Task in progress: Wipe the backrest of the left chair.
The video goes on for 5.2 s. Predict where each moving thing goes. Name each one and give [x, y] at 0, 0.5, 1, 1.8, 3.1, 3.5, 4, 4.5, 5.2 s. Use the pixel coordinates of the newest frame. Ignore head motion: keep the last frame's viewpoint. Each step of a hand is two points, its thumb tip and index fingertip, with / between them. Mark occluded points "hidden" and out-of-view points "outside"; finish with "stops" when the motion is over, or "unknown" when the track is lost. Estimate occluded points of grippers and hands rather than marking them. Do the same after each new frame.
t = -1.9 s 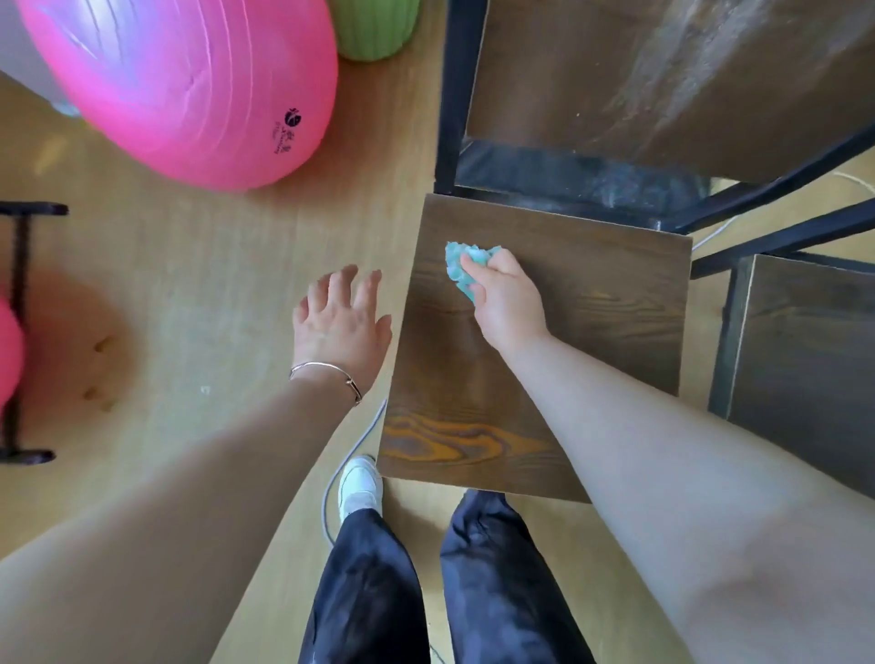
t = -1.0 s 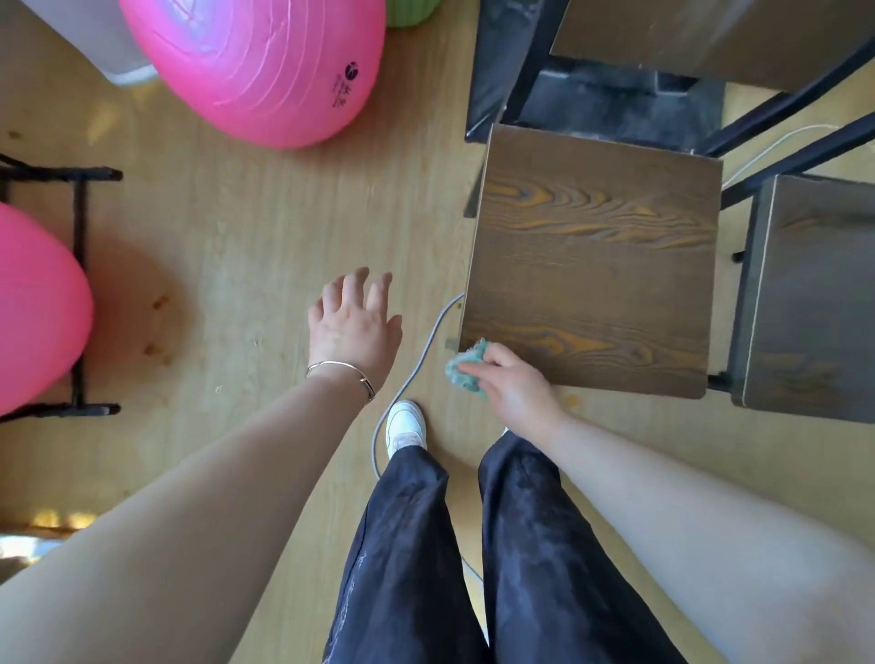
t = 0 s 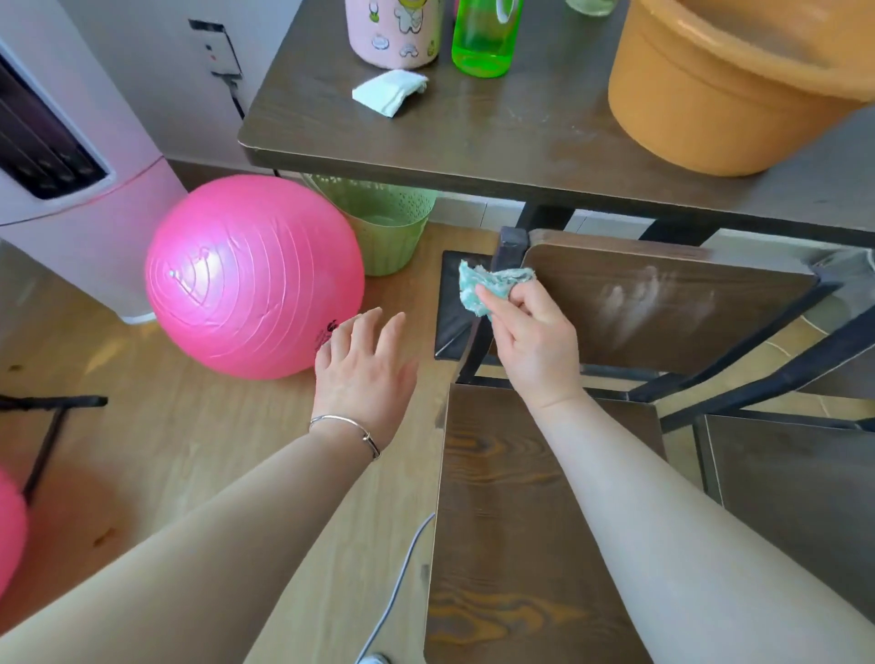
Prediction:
crumpled light blue cloth: [488, 285] [458, 372] [465, 358] [508, 344] [544, 365] [630, 266] [593, 346] [669, 294] [626, 369]
left hand: [408, 358]/[395, 313] [401, 410]/[386, 374] [403, 410]/[386, 373] [451, 403]/[436, 360] [493, 411]/[482, 367] [520, 378]/[512, 326] [541, 399]/[529, 355] [591, 390]/[579, 345] [595, 399]/[583, 356]
right hand: [493, 303]/[493, 291] [461, 375]/[458, 378] [476, 378]/[468, 358] [520, 358]/[516, 353] [572, 392]/[555, 374] [649, 295]/[644, 268] [621, 375]/[604, 357] [684, 330]/[679, 306] [655, 393]/[644, 384]

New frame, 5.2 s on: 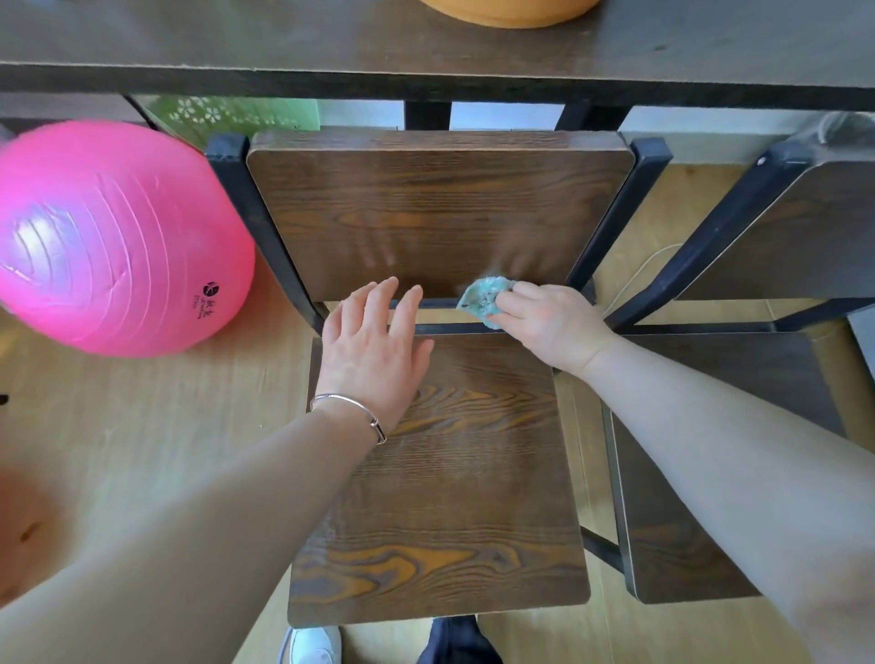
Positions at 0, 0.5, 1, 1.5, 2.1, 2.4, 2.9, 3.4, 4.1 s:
crumpled light blue cloth: [484, 298] [563, 156] [524, 298] [599, 190] [530, 331] [528, 342] [542, 448] [422, 553] [551, 551]
left hand: [420, 339]/[405, 292] [466, 328]/[454, 271] [465, 346]/[452, 298] [502, 339]/[490, 285] [451, 371]/[438, 330] [448, 382]/[436, 340] [448, 470]/[436, 420] [389, 529]/[381, 474] [357, 561]/[355, 507]
right hand: [517, 322]/[504, 313] [585, 196]/[578, 173] [536, 332]/[529, 313] [620, 223]/[611, 204] [538, 346]/[534, 338] [537, 350]/[529, 340] [549, 472]/[539, 464] [433, 587]/[420, 569] [547, 572]/[543, 555]

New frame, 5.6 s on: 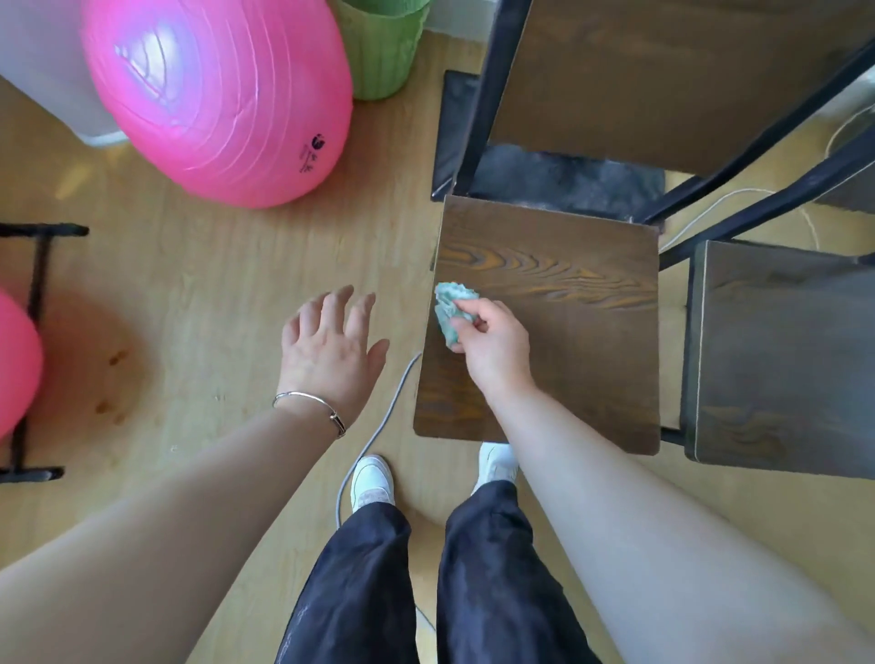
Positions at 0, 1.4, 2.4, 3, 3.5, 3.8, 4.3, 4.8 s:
crumpled light blue cloth: [453, 309] [583, 146] [567, 119] [483, 59] [471, 184] [487, 168] outside [542, 167]
left hand: [381, 341]/[365, 297] [487, 248]/[465, 208] [449, 228]/[423, 189] [428, 194]/[400, 149] [395, 232]/[368, 195] [397, 230]/[370, 189] [427, 208]/[402, 156] [442, 215]/[419, 173]
right hand: [458, 321]/[452, 303] [595, 164]/[585, 151] [571, 123]/[578, 105] [498, 77]/[484, 67] [475, 192]/[468, 183] [492, 182]/[482, 171] outside [554, 185]/[549, 177]

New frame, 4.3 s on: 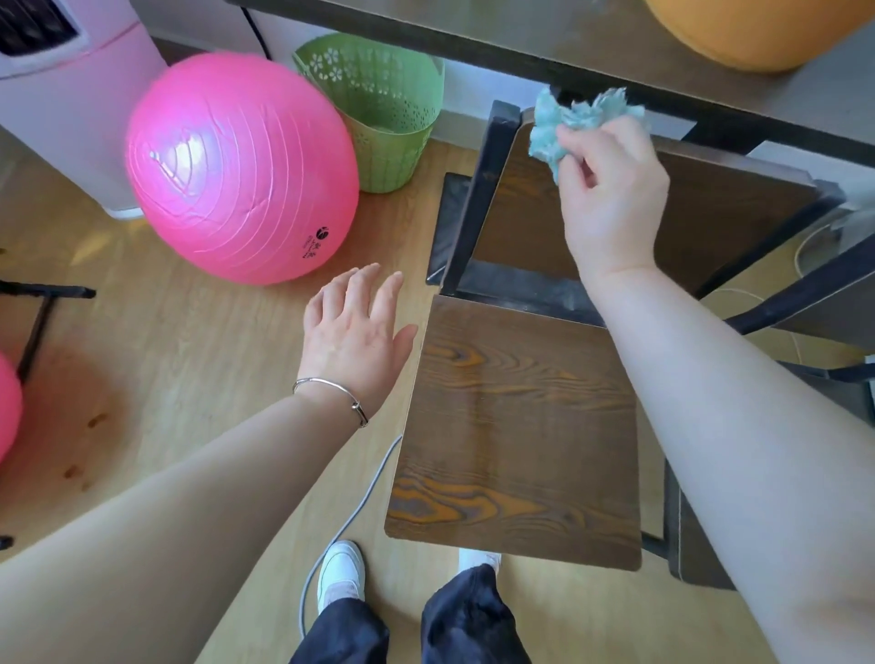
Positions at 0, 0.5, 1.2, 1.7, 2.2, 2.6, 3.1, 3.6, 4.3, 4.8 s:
crumpled light blue cloth: [577, 126] [522, 280] [676, 162] [578, 295] [644, 119] [549, 228] [553, 321] [565, 402] [589, 382] [605, 406]
left hand: [407, 325]/[388, 277] [423, 325]/[405, 285] [530, 308]/[518, 262] [518, 331]/[503, 290] [506, 306]/[493, 258] [468, 312]/[452, 269] [472, 344]/[457, 304] [494, 385]/[480, 343] [516, 376]/[502, 335] [541, 388]/[527, 344]
right hand: [574, 144]/[567, 131] [532, 297]/[528, 289] [664, 190]/[662, 179] [582, 308]/[580, 308] [639, 150]/[631, 139] [561, 243]/[552, 237] [563, 328]/[555, 318] [579, 422]/[562, 386] [586, 384]/[599, 354] [604, 404]/[614, 391]

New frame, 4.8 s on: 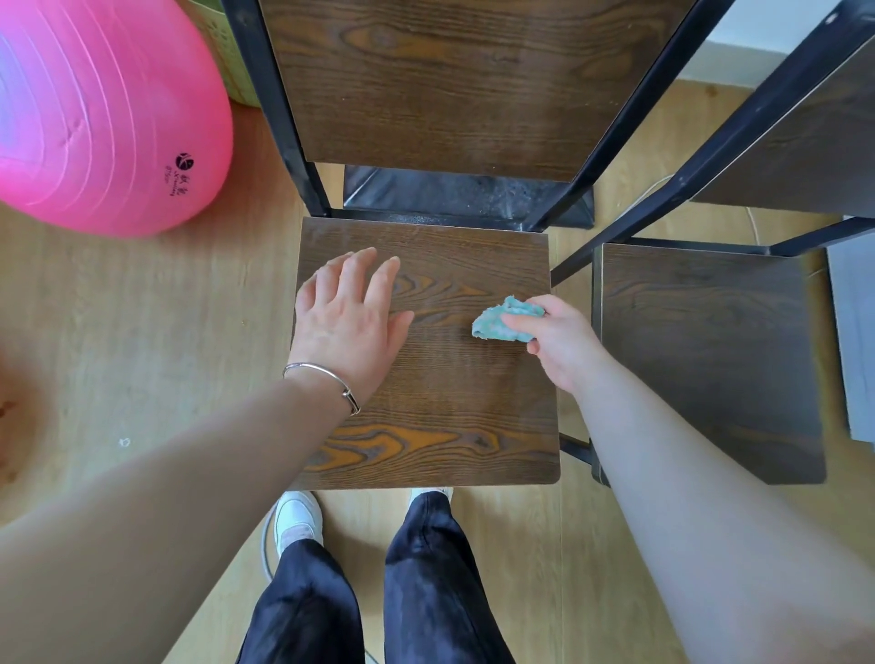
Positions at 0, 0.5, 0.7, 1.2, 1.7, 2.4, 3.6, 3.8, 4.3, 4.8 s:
crumpled light blue cloth: [505, 320] [481, 215] [434, 137] [296, 42] [362, 205] [477, 120] [573, 91] [539, 174] [617, 115] [581, 166]
left hand: [403, 310]/[385, 260] [355, 255]/[332, 197] [320, 239]/[295, 177] [252, 177]/[216, 112] [273, 237]/[250, 185] [386, 229]/[364, 172] [437, 242]/[417, 191] [438, 246]/[418, 198] [461, 242]/[438, 193] [455, 251]/[436, 202]
right hand: [500, 318]/[516, 302] [469, 219]/[494, 190] [435, 139]/[446, 108] [326, 62]/outside [364, 214]/[368, 204] [489, 120]/[485, 113] [589, 92]/[593, 98] [538, 177]/[547, 180] [644, 133]/[637, 100] [596, 161]/[603, 181]

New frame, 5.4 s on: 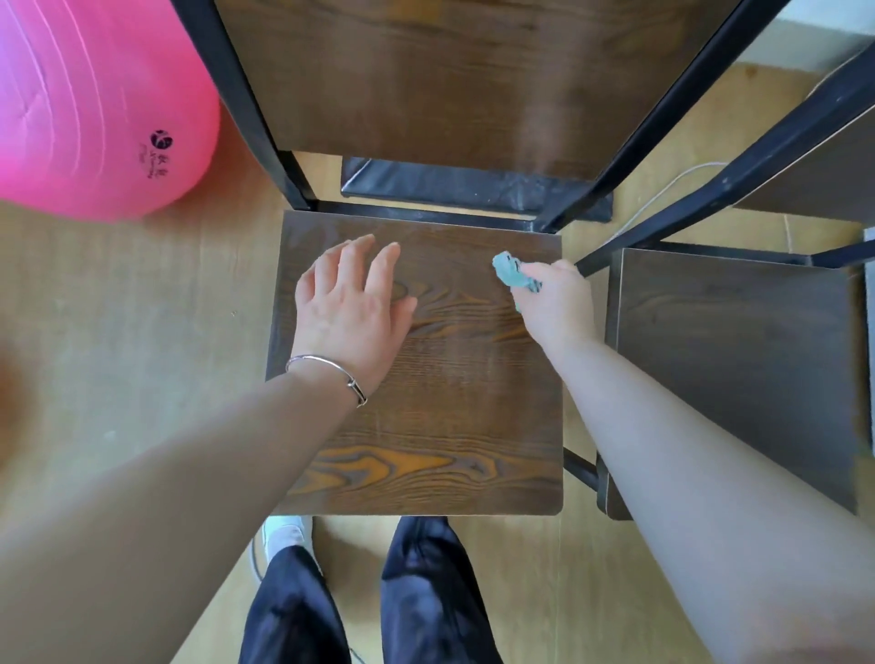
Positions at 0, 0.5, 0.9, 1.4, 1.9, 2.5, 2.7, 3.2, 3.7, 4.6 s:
crumpled light blue cloth: [513, 272] [476, 340] [482, 330] [489, 324] [702, 75] [564, 220] [619, 171] outside outside outside
left hand: [405, 296]/[385, 248] [394, 317]/[374, 261] [391, 314]/[371, 258] [392, 307]/[372, 248] [417, 282]/[397, 220] [415, 296]/[395, 243] [414, 276]/[391, 213] [425, 3]/outside outside [125, 77]/outside
right hand: [519, 283]/[521, 265] [488, 334]/[477, 306] [472, 348]/[491, 309] [492, 322]/[499, 299] [695, 93]/[709, 67] [562, 230]/[571, 206] [617, 193]/[635, 152] outside outside outside

